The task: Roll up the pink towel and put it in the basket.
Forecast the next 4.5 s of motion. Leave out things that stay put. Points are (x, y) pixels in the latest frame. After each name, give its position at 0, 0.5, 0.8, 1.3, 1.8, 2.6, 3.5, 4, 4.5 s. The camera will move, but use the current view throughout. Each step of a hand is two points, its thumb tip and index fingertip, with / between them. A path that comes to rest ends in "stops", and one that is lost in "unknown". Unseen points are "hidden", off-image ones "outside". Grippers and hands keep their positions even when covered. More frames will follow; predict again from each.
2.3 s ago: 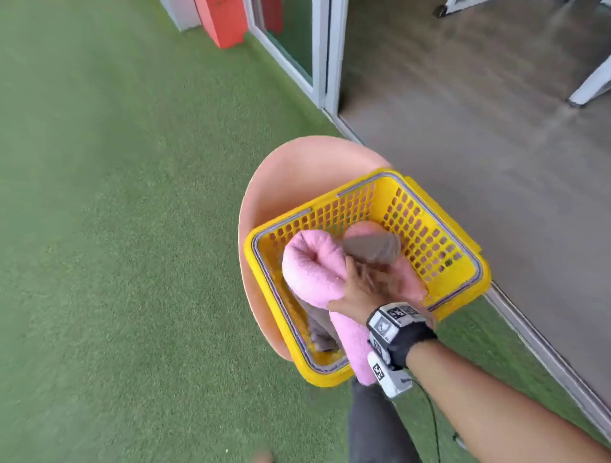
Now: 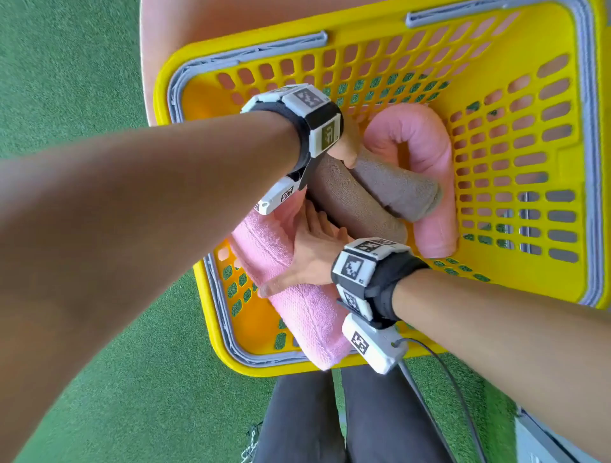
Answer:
bright pink rolled towel: (291, 277) (386, 252) (477, 210) (417, 178) (411, 165) (385, 155) stops
grey rolled towel: (288, 245) (288, 245) (288, 245) (288, 245) (288, 245) (297, 198) (409, 173) (464, 168) (464, 168)
brown rolled towel: hidden hidden hidden (343, 181) (342, 170) (342, 170) (342, 170) (316, 207) (328, 190)
right hand: (263, 294)/(301, 205) (390, 269)/(391, 218) (473, 226)/(512, 155) (401, 201)/(473, 138) (425, 180)/(459, 153) (317, 204)/(335, 184) (434, 197)/(455, 154) (328, 212)/(357, 173) (332, 216)/(358, 205)

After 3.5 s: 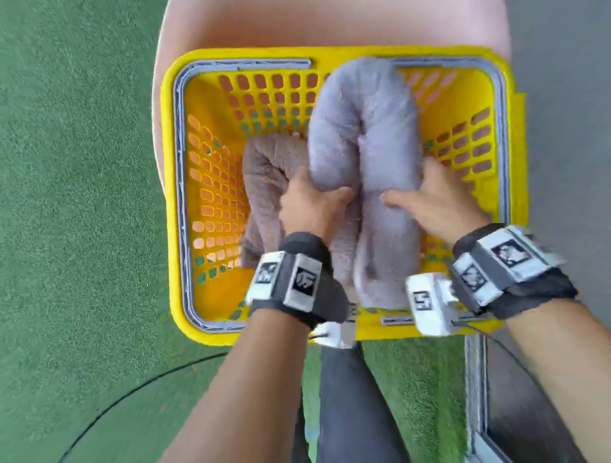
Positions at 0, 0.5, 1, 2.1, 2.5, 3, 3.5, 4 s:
grey rolled towel: (368, 181) (412, 184) (412, 184) (412, 184) (412, 184) (412, 184) (411, 195) (407, 186)
brown rolled towel: (270, 196) (288, 207) (301, 193) (282, 200) (290, 200) (278, 198) (274, 203) (274, 203)
left hand: (359, 188)/(332, 182) (286, 214)/(272, 221) (283, 196)/(259, 184) (272, 214)/(247, 209) (271, 191)/(249, 181) (294, 193)/(311, 197) (367, 194)/(359, 194) (407, 211)/(380, 202)
right hand: (381, 197)/(403, 169) (299, 212)/(329, 183) (302, 216)/(328, 213) (297, 213)/(316, 196) (289, 208)/(325, 198) (299, 191)/(307, 199) (423, 200)/(441, 192) (401, 200)/(443, 199)

